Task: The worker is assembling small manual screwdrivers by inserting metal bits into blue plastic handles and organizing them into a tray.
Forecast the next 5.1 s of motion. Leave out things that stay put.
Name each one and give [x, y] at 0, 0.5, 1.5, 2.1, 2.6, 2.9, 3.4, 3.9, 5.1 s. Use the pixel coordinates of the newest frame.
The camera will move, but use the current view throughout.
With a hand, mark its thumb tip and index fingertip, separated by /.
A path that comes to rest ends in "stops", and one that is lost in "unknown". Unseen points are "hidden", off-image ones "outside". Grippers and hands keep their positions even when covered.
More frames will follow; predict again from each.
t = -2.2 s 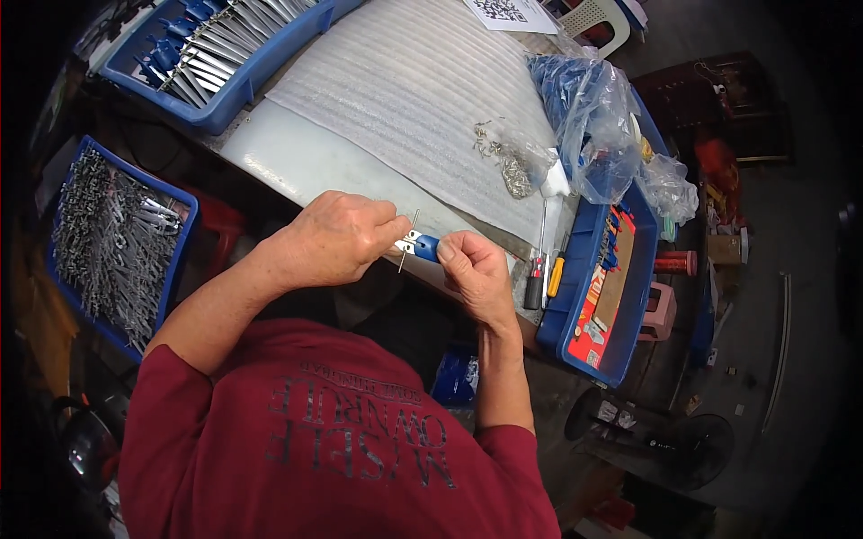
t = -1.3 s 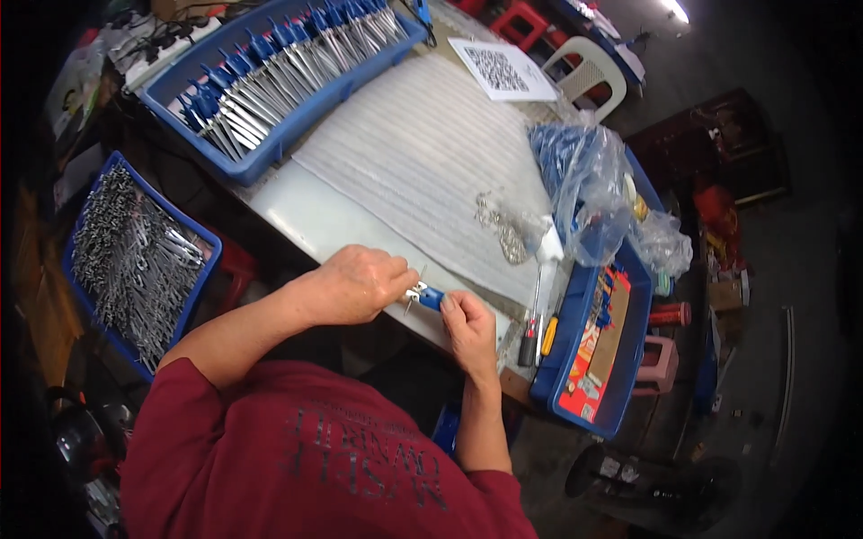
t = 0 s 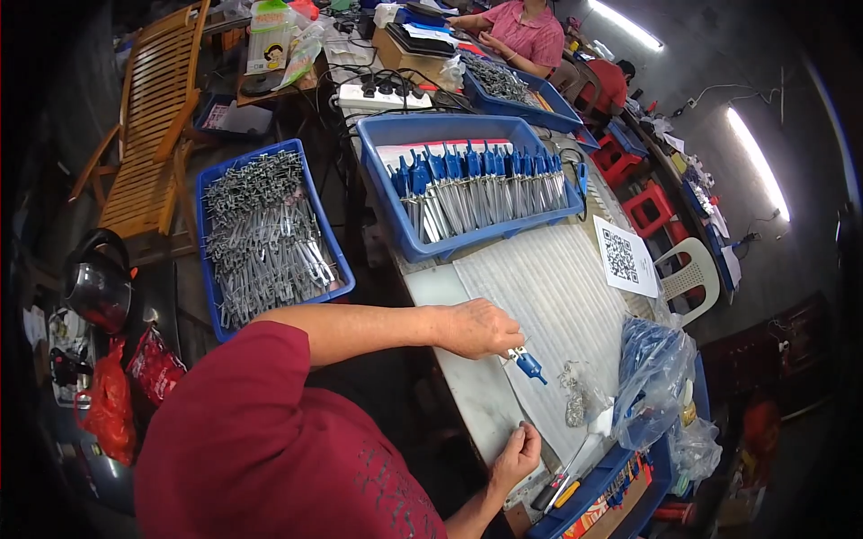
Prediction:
metal compass with blue plastic handle: [518, 354] [531, 339] [582, 269] [585, 254] [583, 249] stops
left hand: [502, 356]/[501, 343] [514, 340]/[518, 331] [570, 264]/[573, 265] [573, 250]/[578, 249] [573, 244]/[574, 244] [574, 244]/[577, 244] [569, 296]/[581, 292] [516, 297]/[532, 287] [278, 208]/[280, 205]
right hand: [521, 431]/[521, 426] [519, 434]/[519, 428] [503, 434]/[505, 429] [499, 439]/[502, 433] [498, 440]/[503, 434] [499, 439]/[502, 434] [505, 436]/[507, 431] [513, 432]/[514, 427] [523, 432]/[524, 427]

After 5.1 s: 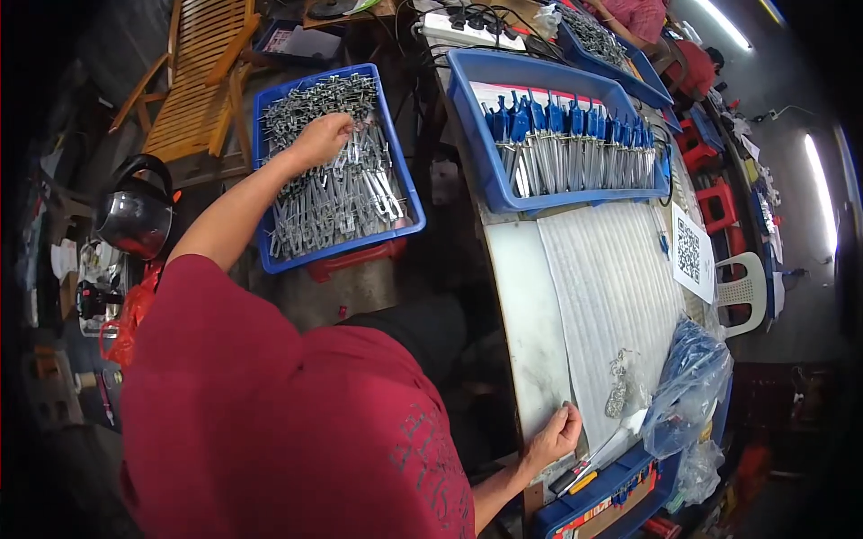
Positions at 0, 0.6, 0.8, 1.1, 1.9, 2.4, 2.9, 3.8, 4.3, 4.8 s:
metal compass body with cross screw: hidden hidden hidden hidden [377, 138] [382, 129] [486, 255] [525, 382] [519, 390] [523, 390]
left hand: [346, 134]/[348, 130] [355, 162]/[356, 148] [353, 169]/[356, 149] [359, 151]/[363, 137] [374, 150]/[377, 149] [375, 130]/[381, 121] [481, 235]/[490, 237] [535, 357]/[541, 367] [531, 383]/[544, 380] [530, 389]/[535, 381]
right hand: [564, 411]/[565, 405] [567, 412]/[567, 406] [567, 412]/[567, 406] [566, 413]/[567, 408] [566, 414]/[567, 409] [565, 415]/[567, 409] [545, 390]/[546, 381] [512, 393]/[498, 391] [515, 404]/[490, 400] [528, 407]/[526, 389]

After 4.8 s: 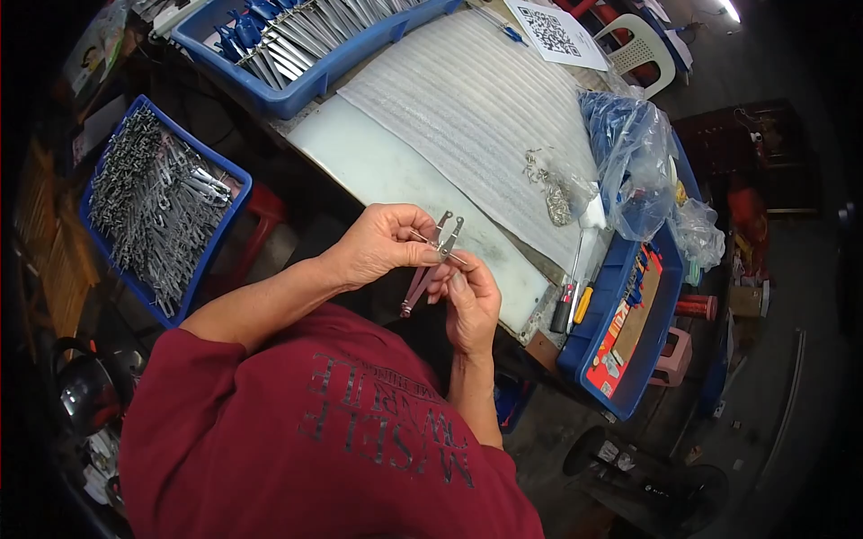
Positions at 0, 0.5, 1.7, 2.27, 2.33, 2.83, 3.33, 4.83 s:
metal compass body with cross screw: [433, 261] [438, 270] [434, 275] [436, 274] [438, 273] [435, 277] [435, 280] [437, 273]
left hand: [437, 256]/[439, 243] [437, 259]/[447, 252] [434, 260]/[437, 258] [436, 259]/[439, 259] stops

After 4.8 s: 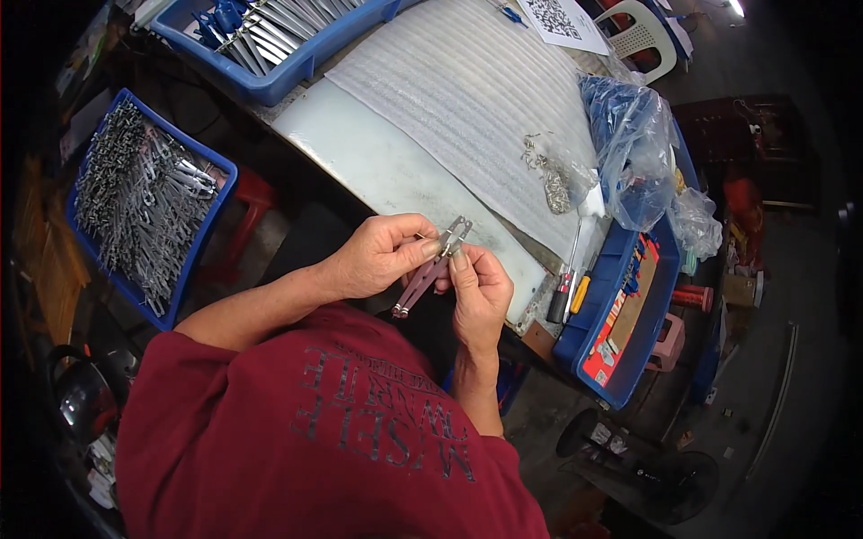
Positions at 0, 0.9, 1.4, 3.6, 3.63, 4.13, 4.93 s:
metal compass body with cross screw: [433, 265] [427, 267] [420, 283] [437, 245] [439, 243] [452, 235] [456, 201]
left hand: [434, 248]/[440, 255] [429, 248]/[433, 256] [429, 261]/[429, 269] [437, 258]/[445, 241] [438, 257]/[445, 240] [448, 246]/[453, 232] [448, 210]/[452, 198]

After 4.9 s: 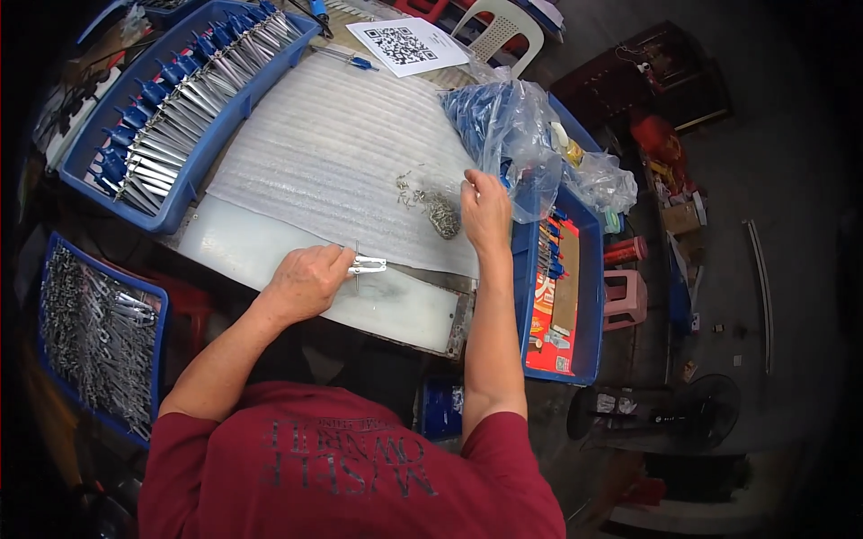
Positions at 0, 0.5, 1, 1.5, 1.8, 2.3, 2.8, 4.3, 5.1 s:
metal compass body with cross screw: [349, 264] [350, 266] [350, 266] [348, 266] [348, 266] [347, 270] [346, 269] [350, 298] [351, 313]
blue plastic handle cap: hidden hidden hidden hidden hidden hidden hidden [425, 286] [418, 313]
left hand: [346, 275]/[344, 263] [350, 276]/[343, 266] [348, 277]/[345, 265] [347, 278]/[344, 266] [346, 278]/[344, 265] [345, 282]/[343, 267] [344, 284]/[344, 266] [344, 311]/[346, 294] [347, 324]/[350, 307]
right hand: [467, 184]/[470, 177] [441, 212]/[443, 216] [446, 215]/[449, 207] [454, 204]/[457, 195] [519, 173]/[519, 173] [505, 180]/[503, 182] [498, 182]/[501, 180] [449, 271]/[436, 270] [445, 293]/[427, 299]

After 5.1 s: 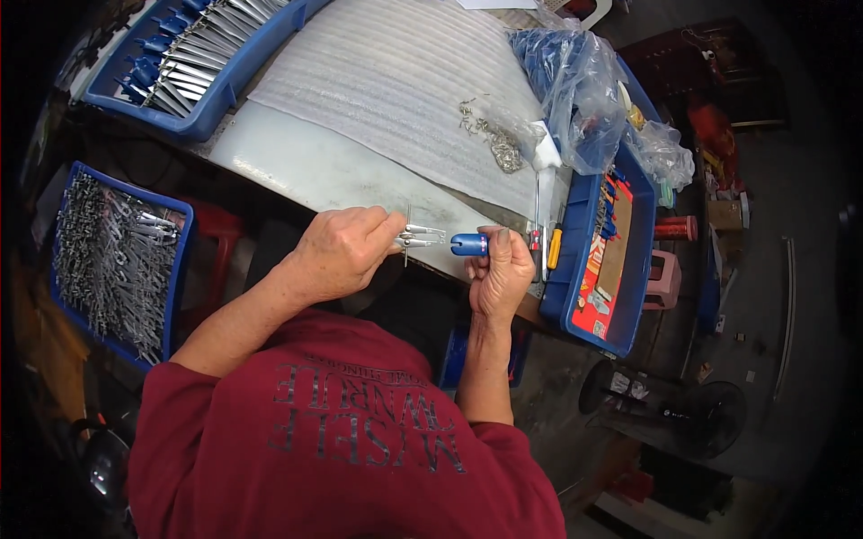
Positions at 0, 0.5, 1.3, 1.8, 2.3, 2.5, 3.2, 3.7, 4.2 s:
metal compass body with cross screw: [399, 234] [397, 235] [389, 231] [388, 234] [388, 251] [388, 256] [387, 261] stops
blue plastic handle cap: [471, 245] [465, 241] [460, 234] [450, 242] [436, 251] [434, 254] [427, 260] [424, 263] [419, 267]
left hand: [393, 248]/[399, 228] [391, 249]/[391, 229] [380, 245]/[385, 226] [377, 249]/[380, 228] [380, 262]/[383, 242] [379, 268]/[382, 248] [377, 275]/[382, 253] stops
right hand: [503, 228]/[482, 232] [491, 232]/[480, 231] [474, 246]/[478, 235] [468, 251]/[470, 240] [455, 259]/[458, 249] [450, 260]/[453, 251] [446, 267]/[448, 256] [443, 269]/[444, 259] [422, 280]/[437, 247]

